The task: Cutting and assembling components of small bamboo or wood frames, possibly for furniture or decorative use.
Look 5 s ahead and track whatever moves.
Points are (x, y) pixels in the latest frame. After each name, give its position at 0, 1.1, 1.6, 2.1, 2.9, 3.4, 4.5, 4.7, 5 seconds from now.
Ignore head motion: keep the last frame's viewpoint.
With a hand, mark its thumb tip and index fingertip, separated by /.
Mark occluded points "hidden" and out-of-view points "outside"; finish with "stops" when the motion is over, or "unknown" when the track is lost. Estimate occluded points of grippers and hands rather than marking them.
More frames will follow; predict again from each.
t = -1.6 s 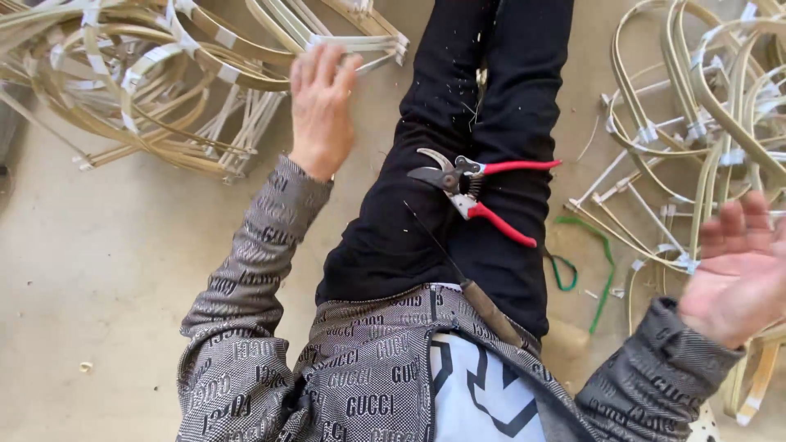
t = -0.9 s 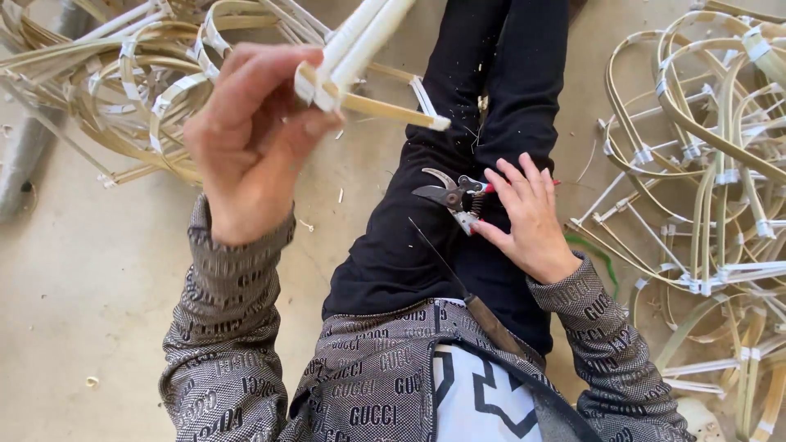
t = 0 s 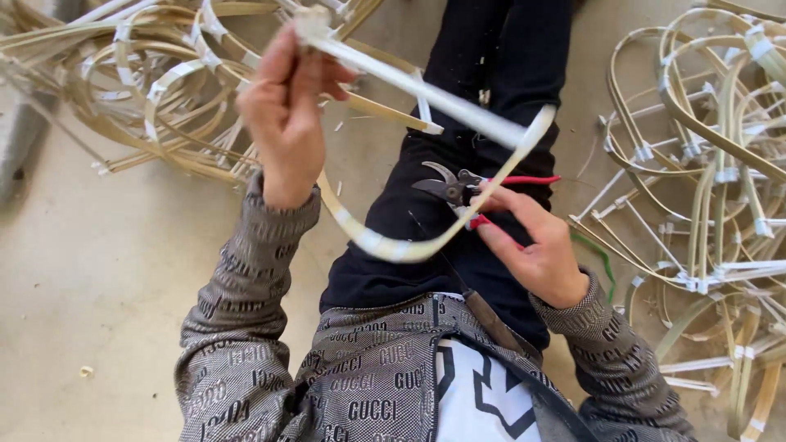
red-handled pruning shears: (473, 196) (544, 199) (518, 195) (562, 205) (488, 236) (486, 241) (486, 159) stops
D-shaped bamboo frame with white crossbars: (411, 160) (406, 253) (423, 256) (388, 288) (393, 300) (394, 314) (434, 217) (448, 217) (481, 206)
left hand: (319, 63)/(311, 17) (385, 155)/(397, 127) (428, 208)/(457, 176) (428, 195)/(444, 176) (436, 216)/(452, 191) (435, 233)/(454, 210) (374, 143)/(382, 113) (377, 142)/(384, 112) (372, 141)/(377, 109)
right hand: (482, 230)/(489, 181) (509, 225)/(520, 179) (485, 212)/(483, 181) (533, 213)/(579, 165) (494, 253)/(496, 192) (476, 247)/(489, 199) (466, 244)/(465, 217) (462, 250)/(454, 227) (484, 245)/(466, 227)

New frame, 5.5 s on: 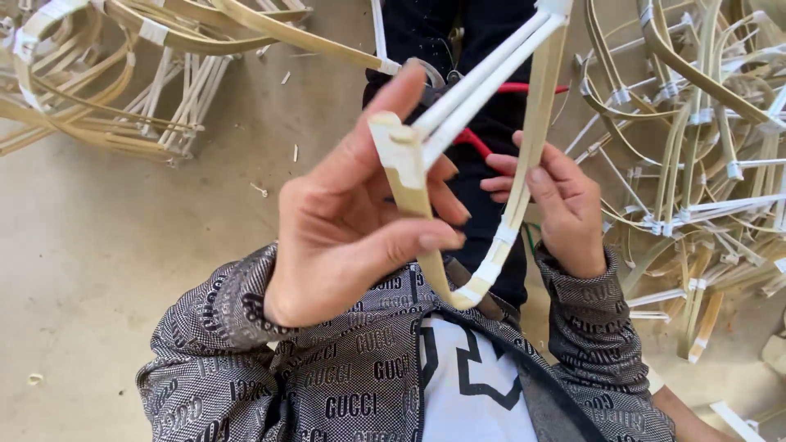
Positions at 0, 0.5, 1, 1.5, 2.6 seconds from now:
D-shaped bamboo frame with white crossbars: (473, 160) (523, 106) (493, 113) (377, 141) (395, 170)
left hand: (437, 230)/(412, 92) (418, 147)/(389, 57) (430, 171)/(434, 118) (390, 169)/(400, 149) (418, 204)/(427, 192)
right hand: (535, 168)/(521, 134) (595, 162)/(607, 118) (538, 235)/(550, 195) (465, 355)/(489, 334) (455, 395)/(457, 384)

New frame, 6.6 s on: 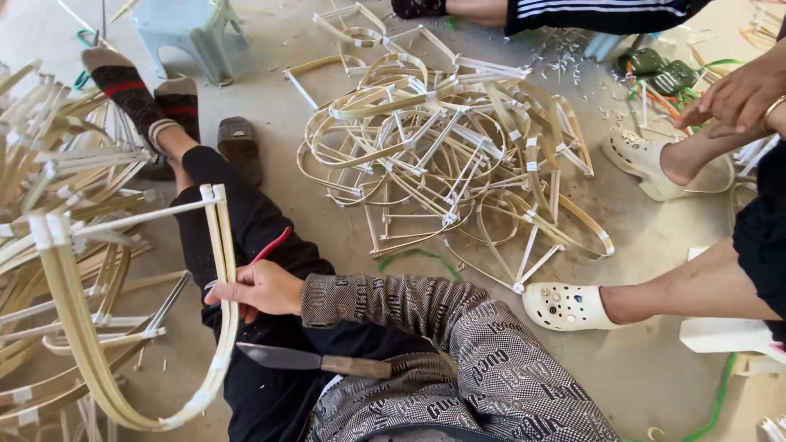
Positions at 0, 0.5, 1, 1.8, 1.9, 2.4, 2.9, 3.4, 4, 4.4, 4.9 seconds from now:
D-shaped bamboo frame with white crossbars: (135, 307) (140, 286) (249, 313) (272, 262) (294, 245) (331, 231) (336, 235) (352, 250) (295, 309) (312, 312) (336, 305)
gray cloth: hidden (183, 332) (219, 314) (269, 289) (277, 267) (292, 214) (294, 191) (305, 203) (269, 274) (268, 258) (300, 251)
right hand: (220, 287)/(212, 299) (203, 316)/(196, 323) (243, 352)/(206, 296) (264, 301)/(257, 279) (270, 280)/(266, 267) (277, 225)/(280, 219) (279, 204)/(284, 196) (288, 212)/(291, 201) (273, 265)/(266, 260) (258, 264)/(252, 257) (290, 253)/(279, 244)

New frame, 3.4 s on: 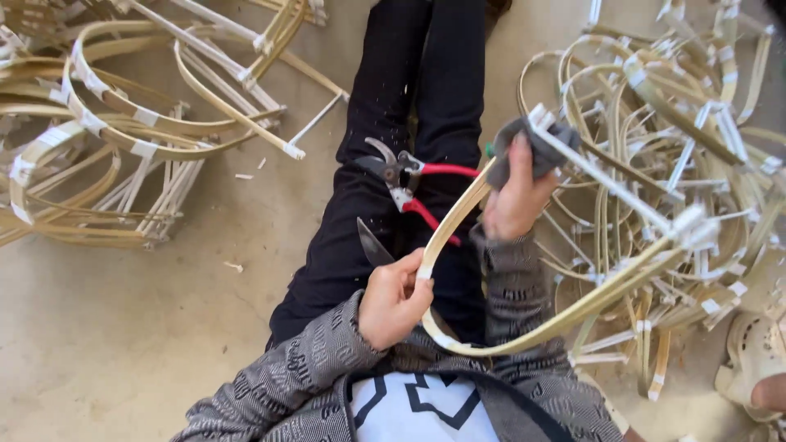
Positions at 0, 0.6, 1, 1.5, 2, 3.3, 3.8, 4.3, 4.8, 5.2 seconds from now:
D-shaped bamboo frame with white crossbars: (553, 246) (446, 244) (466, 264) (496, 281) (372, 127) (460, 172) (496, 218) (465, 218) (348, 216) (330, 263)
gray cloth: (532, 150) (440, 187) (453, 175) (492, 195) (520, 212) (533, 172) (447, 197) (401, 209) (506, 224) (502, 206)
left hand: (433, 281)/(444, 262) (415, 239)/(433, 228) (402, 244)/(420, 232) (400, 245)/(417, 232) (354, 237)/(326, 186) (332, 249)/(356, 238) (390, 304)/(400, 302) (395, 287)/(394, 275) (278, 194)/(320, 179) (351, 231)/(393, 228)
right hand: (513, 145)/(518, 134) (460, 187)/(450, 171) (453, 176)/(446, 160) (491, 193)/(480, 170) (526, 211)/(514, 186) (511, 173)/(522, 149) (437, 198)/(435, 195) (411, 210)/(404, 210) (494, 250)/(533, 209) (399, 269)/(404, 224)

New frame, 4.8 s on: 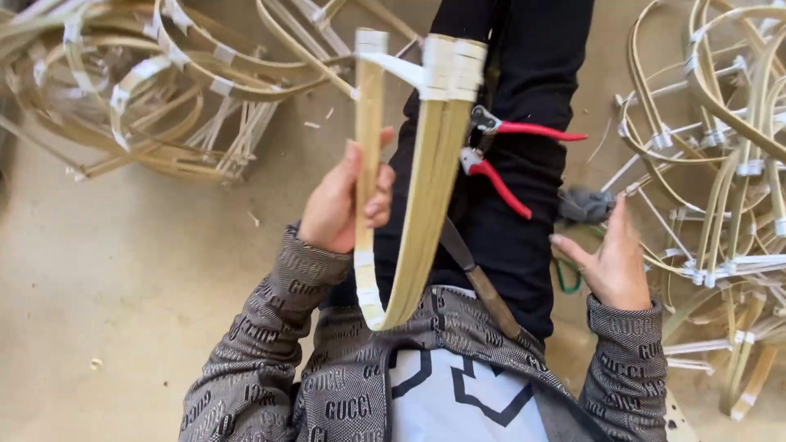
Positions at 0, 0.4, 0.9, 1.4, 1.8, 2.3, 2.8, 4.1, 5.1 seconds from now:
D-shaped bamboo frame with white crossbars: (405, 172) (382, 217) (457, 259) (439, 297) (440, 335) (439, 345) (445, 344) (452, 339) (460, 197)
gray cloth: (583, 205) (582, 181) stops
wooden-handled knife: (473, 273) (473, 273) (509, 258) (492, 277) (483, 290) (475, 289) (460, 295) (490, 297) (484, 297)
left hand: (338, 142)/(381, 131) (406, 187)/(450, 190) (406, 206)/(443, 209) (413, 240)/(439, 230) (403, 262)/(429, 244) (405, 271)/(433, 257) (399, 268)/(427, 254) (398, 263)/(425, 251) (362, 217)/(380, 198)
right hand: (564, 230)/(621, 188) (452, 236)/(464, 189) (503, 229)/(499, 209) (467, 237)/(459, 202) (470, 262)/(456, 237) (477, 264)/(467, 243) (468, 264)/(458, 231) (490, 246)/(473, 230) (446, 257)/(445, 199)

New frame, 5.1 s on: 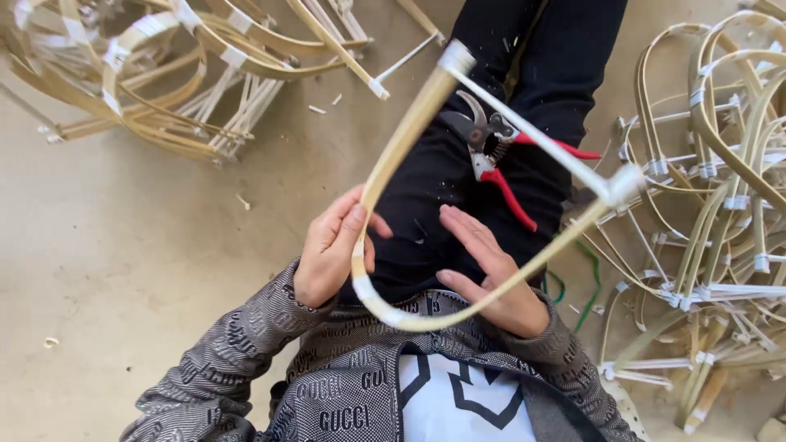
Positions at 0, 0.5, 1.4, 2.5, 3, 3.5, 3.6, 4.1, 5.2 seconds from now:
red-handled pruning shears: (497, 150) (497, 150) (497, 150) (497, 150) (503, 142) (692, 205) (508, 218) (550, 187) (535, 193)
D-shaped bamboo frame with white crossbars: (473, 203) (720, 185) hidden hidden hidden hidden hidden hidden hidden
D-shaped bamboo frame with white crossbars: (368, 37) (368, 37) (534, 150) (420, 123) (363, 262) (388, 300) (389, 311) (452, 220) (393, 286)
left hand: (367, 214)/(387, 194) (372, 101)/(379, 54) (479, 223)/(504, 181) (312, 38)/outside (413, 169)/(436, 152) (436, 202)/(458, 189) (441, 207)/(461, 192) (396, 236)/(424, 165) (444, 194)/(463, 177)
right hand: (455, 266)/(463, 206) (744, 261)/(742, 244) (519, 154)/(509, 125) (466, 238)/(488, 210) (500, 180)/(531, 111) (601, 193)/(633, 162) (535, 212)/(546, 177) (503, 214)/(512, 174) (516, 211)/(554, 151)

